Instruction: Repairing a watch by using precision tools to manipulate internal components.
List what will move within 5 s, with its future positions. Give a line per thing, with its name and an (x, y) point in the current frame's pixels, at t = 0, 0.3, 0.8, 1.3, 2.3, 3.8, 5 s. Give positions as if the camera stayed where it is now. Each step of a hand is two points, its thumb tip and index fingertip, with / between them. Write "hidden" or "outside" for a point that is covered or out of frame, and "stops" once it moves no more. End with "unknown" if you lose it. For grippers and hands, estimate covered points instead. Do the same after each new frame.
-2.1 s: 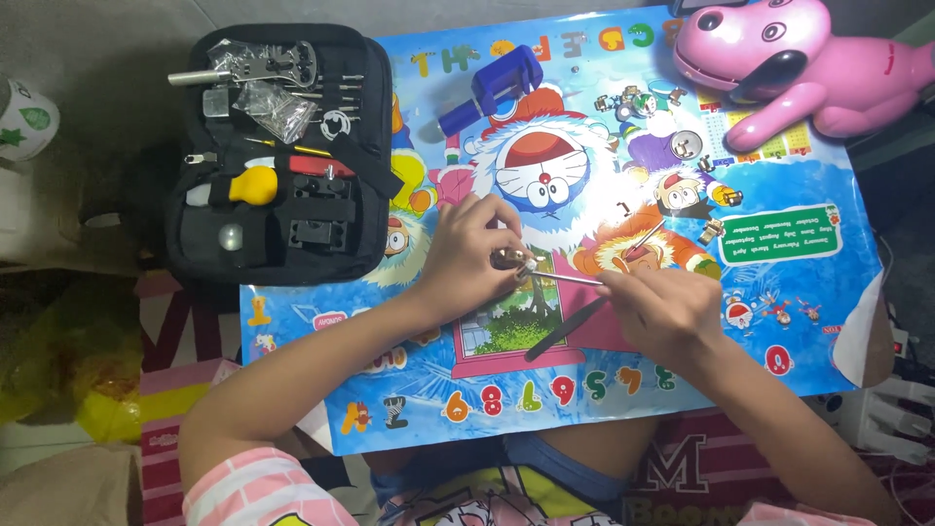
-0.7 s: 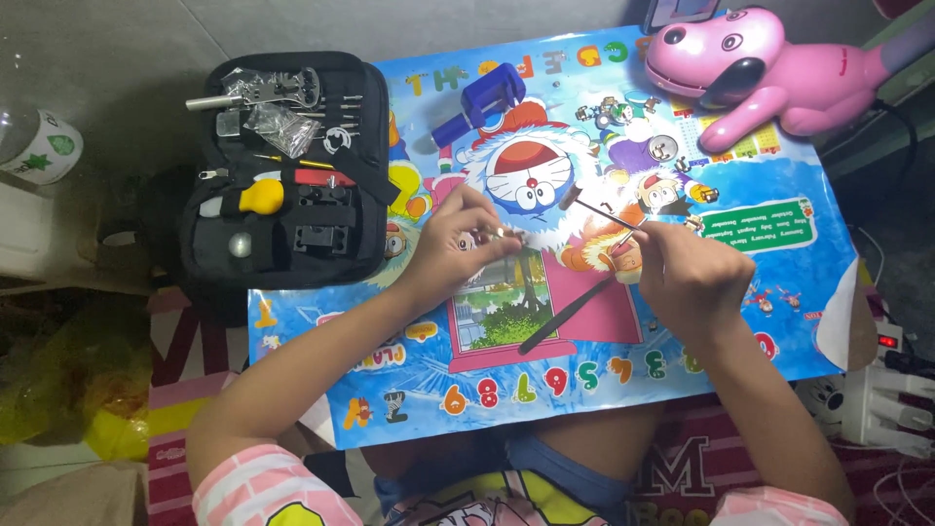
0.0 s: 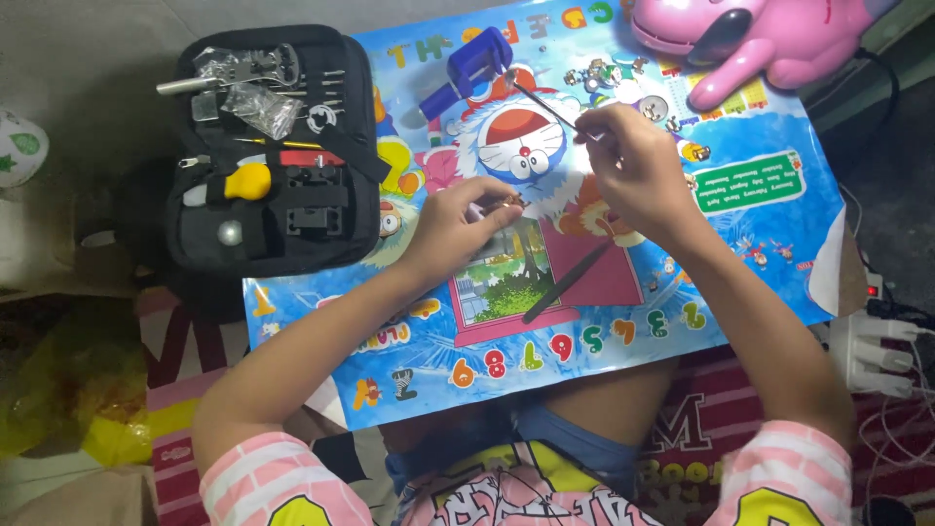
metal wristwatch: (494, 207) (496, 213) (495, 199) (492, 186) (475, 194) (489, 219) (488, 221)
small watchmaker's hammer: (548, 108) (545, 112) (549, 137) stops
left hand: (521, 212)/(517, 197) (520, 223)/(519, 210) (517, 204)/(518, 190) (492, 174)/(489, 170) (505, 188)/(497, 190) (517, 223)/(517, 219) (516, 226)/(516, 225)
right hand: (594, 141)/(578, 123) (580, 127)/(569, 117) (743, 79)/(742, 67) (670, 179)/(657, 154) (611, 159)/(614, 165) (530, 206)/(521, 201) (521, 216)/(511, 212)

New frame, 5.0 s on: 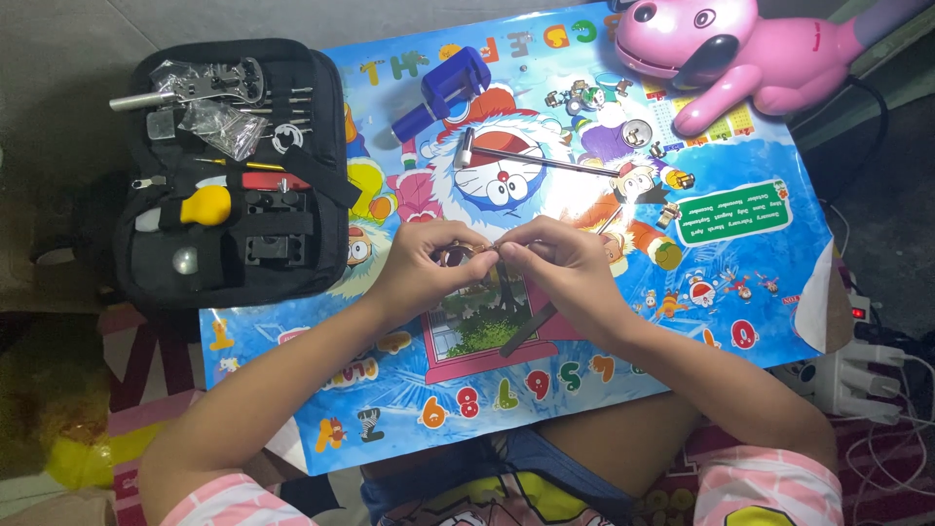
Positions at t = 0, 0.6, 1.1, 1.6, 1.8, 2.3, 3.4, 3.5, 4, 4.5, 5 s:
left hand: (493, 258)/(493, 256) (492, 250)/(487, 250) (491, 251)/(489, 245) (488, 247)/(490, 242) (489, 248)/(490, 244) (490, 247)/(490, 241) (490, 249)/(490, 246) (492, 252)/(491, 249) (494, 259)/(494, 254) (496, 261)/(497, 257) (504, 278)/(494, 271)
right hand: (498, 249)/(487, 243) (558, 178)/(550, 176) (527, 216)/(523, 206) (535, 216)/(529, 205) (525, 215)/(521, 212) (524, 206)/(529, 211) (529, 217)/(536, 221) (527, 207)/(541, 211) (535, 222)/(545, 207) (528, 230)/(514, 241) (497, 258)/(488, 263)

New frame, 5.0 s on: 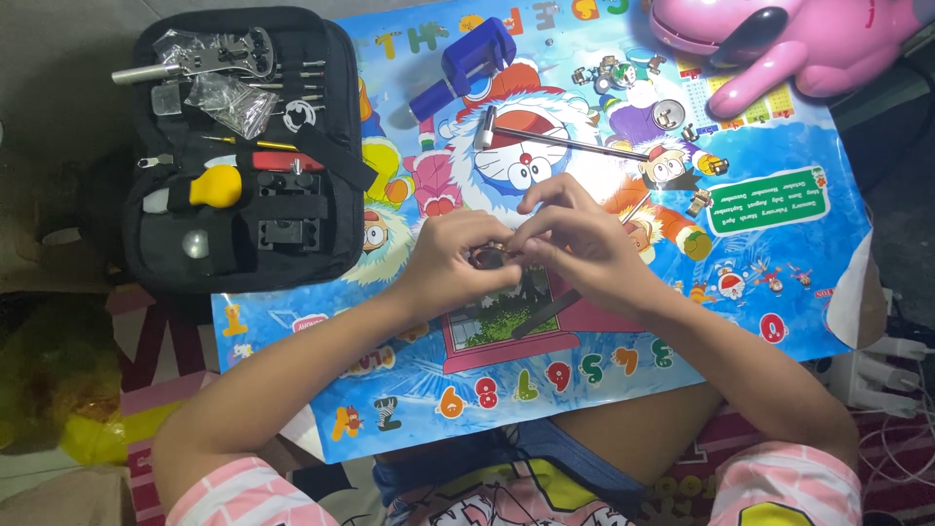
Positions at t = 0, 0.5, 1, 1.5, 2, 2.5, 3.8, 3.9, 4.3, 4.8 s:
metal wristwatch: (491, 256) (494, 253) (494, 253) (480, 242) (482, 242) (485, 244) (496, 244) (495, 243) (498, 236) (497, 244)
left hand: (528, 264)/(517, 256) (525, 260)/(516, 255) (524, 257)/(514, 256) (518, 238)/(514, 244) (519, 244)/(521, 240) (517, 249)/(520, 244) (506, 231)/(519, 240) (506, 231)/(520, 239) (508, 234)/(513, 237) (514, 241)/(525, 232)
right hand: (523, 243)/(513, 248) (535, 236)/(522, 246) (533, 233)/(523, 241) (525, 239)/(507, 227) (523, 242)/(515, 232) (523, 243)/(518, 231) (527, 239)/(525, 221) (526, 238)/(526, 222) (529, 233)/(535, 219) (528, 231)/(539, 225)

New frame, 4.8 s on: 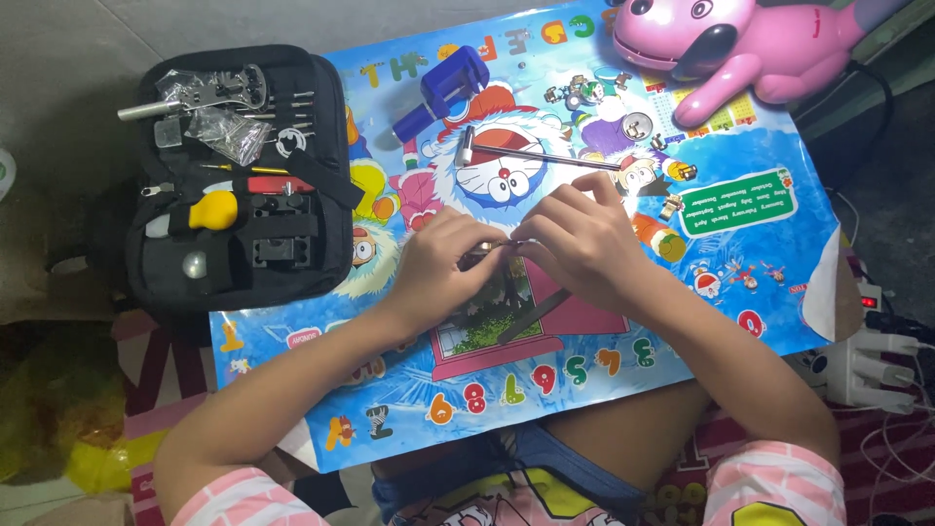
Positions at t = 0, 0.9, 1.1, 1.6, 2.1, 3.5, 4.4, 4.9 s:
metal wristwatch: (484, 251) (484, 245) (483, 247) (482, 247) (472, 241) (436, 210) stops
small watchmaker's hammer: (532, 156) (532, 156) (532, 156) (528, 163) (538, 163) (517, 213) (512, 226) (513, 219)
left hand: (501, 248)/(509, 240) (496, 249)/(497, 238) (497, 248)/(501, 240) (501, 247)/(499, 240) (487, 241)/(486, 236) (468, 211)/(453, 206) stops
right hand: (513, 238)/(522, 232) (517, 236)/(522, 239) (518, 243)/(522, 241) (566, 161)/(562, 157) (588, 176)/(580, 171) (549, 219)/(566, 232) (539, 228)/(563, 248) (543, 228)/(567, 243)

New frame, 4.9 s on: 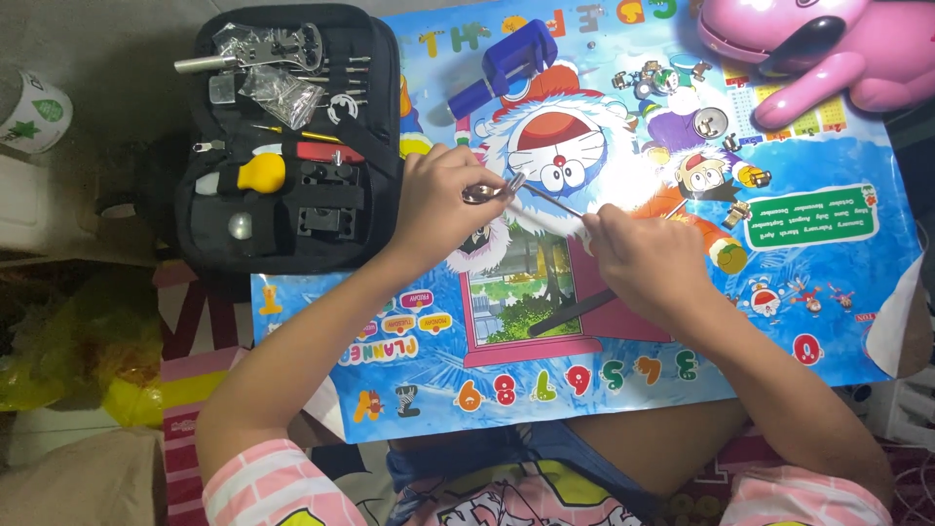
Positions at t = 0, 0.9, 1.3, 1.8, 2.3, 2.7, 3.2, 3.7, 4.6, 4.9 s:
metal wristwatch: (484, 193) (485, 193) (481, 192) (482, 192) (484, 192) (482, 191) (485, 184) (503, 205) (540, 248) (536, 246)
small watchmaker's hammer: (564, 207) (584, 180) (561, 208) (566, 197) (570, 192) (587, 169) (632, 139) (652, 153) stops
left hand: (512, 197)/(500, 189) (510, 195)/(503, 189) (504, 196)/(500, 186) (507, 196)/(501, 186) (509, 197)/(501, 187) (509, 196)/(504, 185) (519, 188)/(511, 175) (561, 260)/(566, 251) (565, 256)/(566, 249) (571, 253)/(562, 248)
right hand: (593, 220)/(617, 239) (608, 203)/(588, 227) (590, 217)/(586, 217) (599, 201)/(592, 203) (602, 199)/(593, 202) (623, 180)/(614, 181) (652, 158)/(637, 160) (561, 246)/(569, 253) (562, 239)/(571, 233) (701, 131)/(685, 139)

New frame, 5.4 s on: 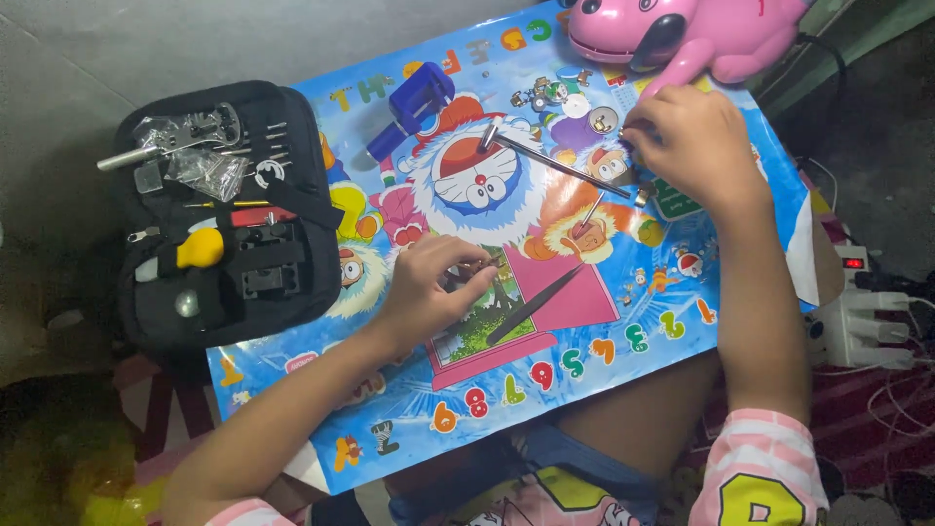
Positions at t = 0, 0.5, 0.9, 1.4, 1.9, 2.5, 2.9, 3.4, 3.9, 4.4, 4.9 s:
metal wristwatch: (466, 270) (462, 272) (463, 269) (457, 264) (454, 255) (447, 262) (445, 262) (442, 265) (443, 267) (440, 268) (432, 251)
left hand: (490, 274)/(488, 264) (487, 276)/(487, 265) (486, 273)/(485, 262) (486, 267)/(483, 263) (477, 259)/(476, 251) (475, 264)/(480, 252) (479, 266)/(478, 257) (476, 265)/(474, 262) (476, 266)/(476, 264) (472, 265)/(472, 266) (464, 244)/(462, 249)
right hand: (633, 136)/(634, 120) (635, 134)/(634, 125) (628, 138)/(632, 127) (614, 112)/(620, 104) (497, 223)/(491, 217) (490, 241)/(479, 241) (486, 245)/(475, 243) (480, 251)/(478, 245) (482, 252)/(480, 245) (480, 256)/(477, 246) (508, 191)/(501, 182)

